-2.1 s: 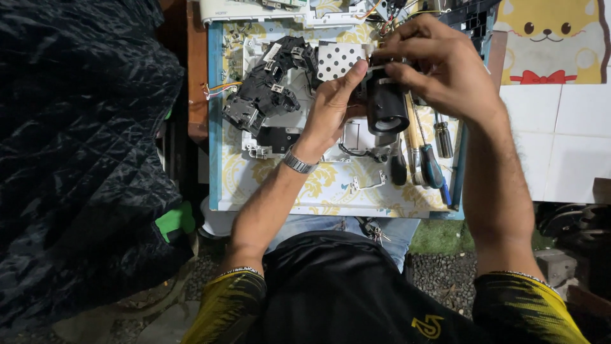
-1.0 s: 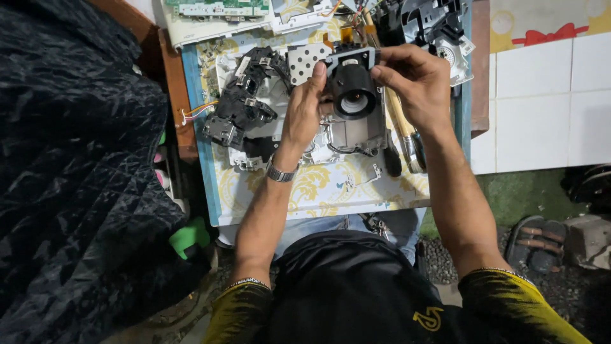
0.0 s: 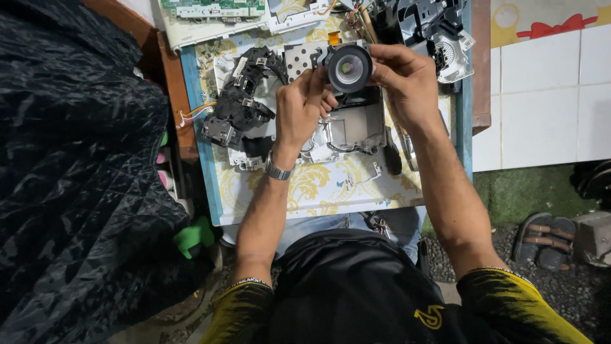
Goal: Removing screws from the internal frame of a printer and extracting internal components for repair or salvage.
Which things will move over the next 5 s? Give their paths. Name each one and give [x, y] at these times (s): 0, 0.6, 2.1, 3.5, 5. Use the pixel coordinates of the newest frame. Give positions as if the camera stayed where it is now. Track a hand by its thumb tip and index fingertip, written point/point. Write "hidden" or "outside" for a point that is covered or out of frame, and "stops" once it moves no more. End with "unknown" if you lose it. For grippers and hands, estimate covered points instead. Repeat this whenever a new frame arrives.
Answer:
black projector lens assembly: [347, 67] [353, 67] [343, 68] [357, 61] [311, 87]
left hand: [322, 73]/[331, 89] [318, 70]/[334, 89] [321, 78]/[328, 86] [322, 82]/[333, 84] [287, 105]/[287, 91]
right hand: [372, 68]/[371, 51] [371, 69]/[372, 49] [367, 73]/[372, 49] [374, 61]/[376, 41] [338, 80]/[338, 65]

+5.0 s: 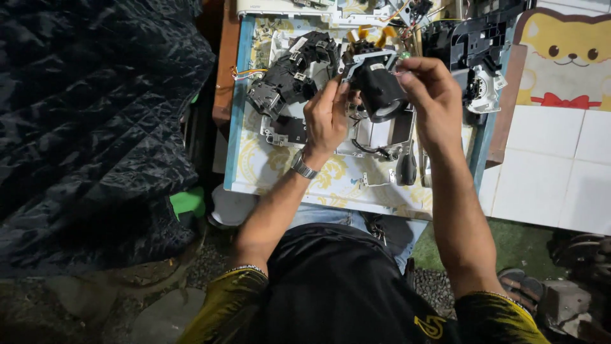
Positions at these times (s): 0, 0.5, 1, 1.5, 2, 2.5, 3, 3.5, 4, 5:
black projector lens assembly: [375, 78] [378, 83] [378, 80] [366, 81] [357, 80] [350, 78] [345, 82] [352, 88] [352, 87] [352, 98]
black plastic optical engine housing: [290, 74] [290, 74] [290, 74] [290, 74] [297, 74] [301, 73] [299, 85] [305, 93] [307, 94] [303, 99]
left hand: [345, 89]/[351, 76] [346, 97]/[356, 90] [333, 125]/[330, 107] [288, 109]/[231, 62] [305, 106]/[270, 36] [298, 109]/[283, 36] [296, 115]/[287, 53] [302, 119]/[307, 62] [302, 119]/[308, 59] [297, 126]/[311, 57]
right hand: [403, 79]/[407, 65] [370, 107]/[403, 75] [371, 107]/[402, 72] [368, 116]/[386, 73] [361, 115]/[378, 70] [351, 111]/[367, 68] [350, 110]/[366, 64] [346, 107]/[372, 70] [346, 104]/[372, 65] [341, 125]/[367, 79]

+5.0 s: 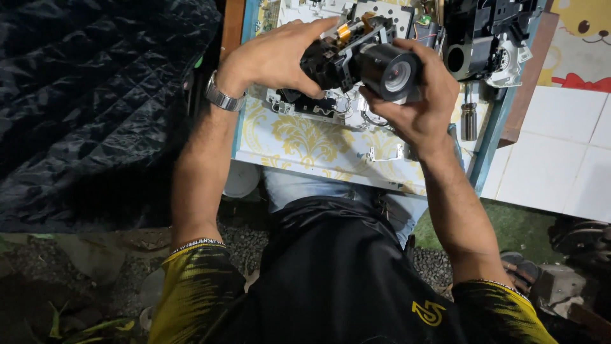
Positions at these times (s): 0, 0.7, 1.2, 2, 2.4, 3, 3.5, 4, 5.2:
black projector lens assembly: [378, 64] [373, 64] [361, 62] [358, 80] [357, 81] [360, 79] [364, 71] [371, 85] [364, 94]
black plastic optical engine housing: [318, 69] [321, 66] [314, 76] [317, 87] [316, 87] [317, 88] [316, 97] [321, 100] [317, 104]
left hand: [312, 96]/[332, 17] [341, 92]/[332, 13] [331, 91]/[352, 37] [336, 101]/[342, 69] [335, 101]/[344, 70] [338, 101]/[346, 68] [346, 91]/[349, 71] [356, 100]/[358, 77] [349, 96]/[349, 80]
right hand: [362, 95]/[398, 41] [353, 96]/[391, 43] [401, 85]/[421, 35] [390, 75]/[397, 69] [393, 81]/[399, 69] [391, 83]/[401, 67] [402, 75]/[406, 51] [404, 164]/[404, 160] [392, 161]/[392, 153]

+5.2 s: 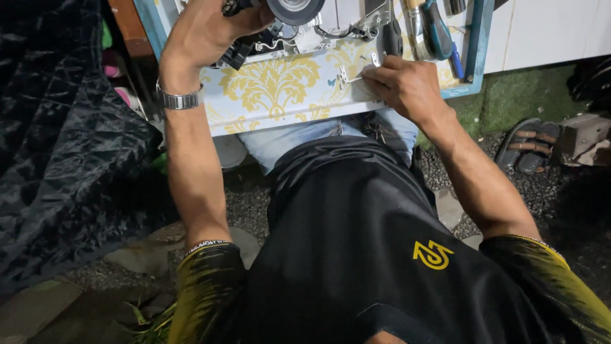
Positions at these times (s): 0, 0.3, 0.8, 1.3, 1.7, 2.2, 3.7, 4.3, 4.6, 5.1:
black projector lens assembly: [294, 7] [296, 4] outside outside outside outside outside outside [296, 2] outside
black plastic optical engine housing: [241, 46] [237, 47] [228, 51] [227, 55] [231, 53] [232, 57] [240, 59] [237, 61] [238, 63] [246, 59]
small silver metal bracket: [359, 75] [356, 74] [307, 42] [275, 41] [275, 41] [274, 42] [273, 48] [270, 47] [269, 47] [266, 44]
left hand: [274, 19]/outside [276, 17]/[267, 11] [265, 27]/outside [264, 31]/outside [259, 25]/outside [258, 32]/[268, 3] [264, 30]/[260, 28] [263, 39]/outside [263, 36]/outside [276, 33]/outside
right hand: [370, 80]/[367, 71] [370, 76]/[366, 70] [328, 28]/[334, 33] [310, 18]/[315, 17] [316, 16]/[319, 16] [321, 11]/[333, 12] [321, 18]/[328, 15] [320, 20]/[324, 20] [320, 32]/[336, 34] [298, 41]/[299, 39]

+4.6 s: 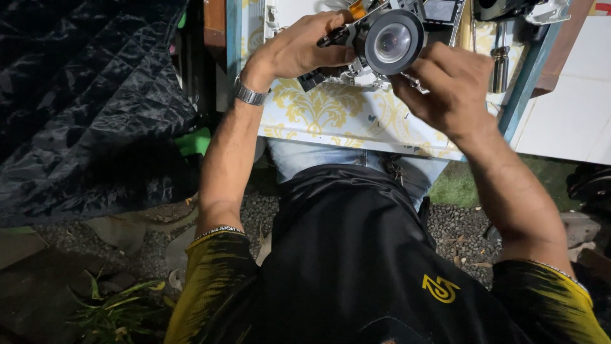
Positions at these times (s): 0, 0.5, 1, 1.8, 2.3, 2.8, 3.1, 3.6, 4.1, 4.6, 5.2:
black projector lens assembly: [390, 39] [401, 39] [406, 38] [400, 37] [396, 40] [391, 38] [389, 43] [387, 48] [397, 46] stops
black plastic optical engine housing: [319, 73] [325, 72] [328, 69] [330, 71] stops
left hand: [357, 58]/[367, 27] [365, 59]/[372, 15] [367, 55]/[378, 16] [368, 55]/[378, 22] [369, 56]/[374, 25] [367, 57]/[378, 29] [366, 58]/[375, 36] [366, 60]/[373, 40] [372, 59]/[374, 38] [373, 61]/[380, 26] [370, 59]/[377, 30]
right hand: [394, 68]/[408, 74] [378, 71]/[378, 69] [385, 68]/[381, 69] [387, 67]/[382, 69] [380, 72]/[379, 73] [380, 74]/[377, 70] [379, 75]/[376, 72] [380, 75]/[377, 73] [381, 80]/[378, 78] [385, 82]/[382, 78] [393, 73]/[386, 83]

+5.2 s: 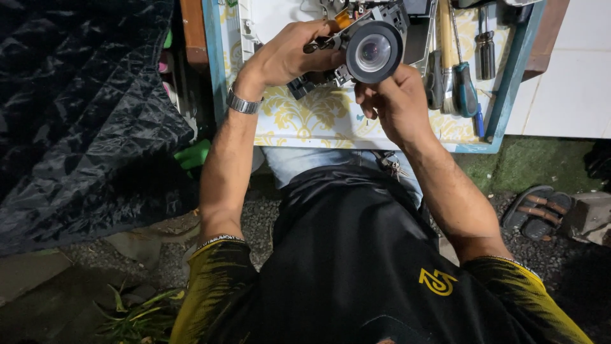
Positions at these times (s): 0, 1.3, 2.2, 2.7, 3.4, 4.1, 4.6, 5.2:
black projector lens assembly: [371, 49] [357, 44] [362, 46] [367, 47] [371, 50] [361, 52] [362, 60] [353, 54]
small silver metal bracket: [346, 75] [334, 74] [338, 75] [341, 75] [343, 77] [335, 77] [336, 81] [327, 77]
left hand: [344, 63]/[351, 32] [336, 60]/[341, 48] [339, 60]/[328, 54] [341, 64]/[322, 54] [346, 64]/[342, 39] [342, 63]/[323, 48] [342, 69]/[342, 36] [338, 65]/[340, 35]
right hand: [369, 73]/[364, 83] [406, 35]/[407, 37] [398, 38]/[410, 37] [397, 37]/[409, 36] [397, 39]/[409, 37] [404, 44]/[401, 36] [390, 49]/[402, 36] [398, 129]/[400, 114]

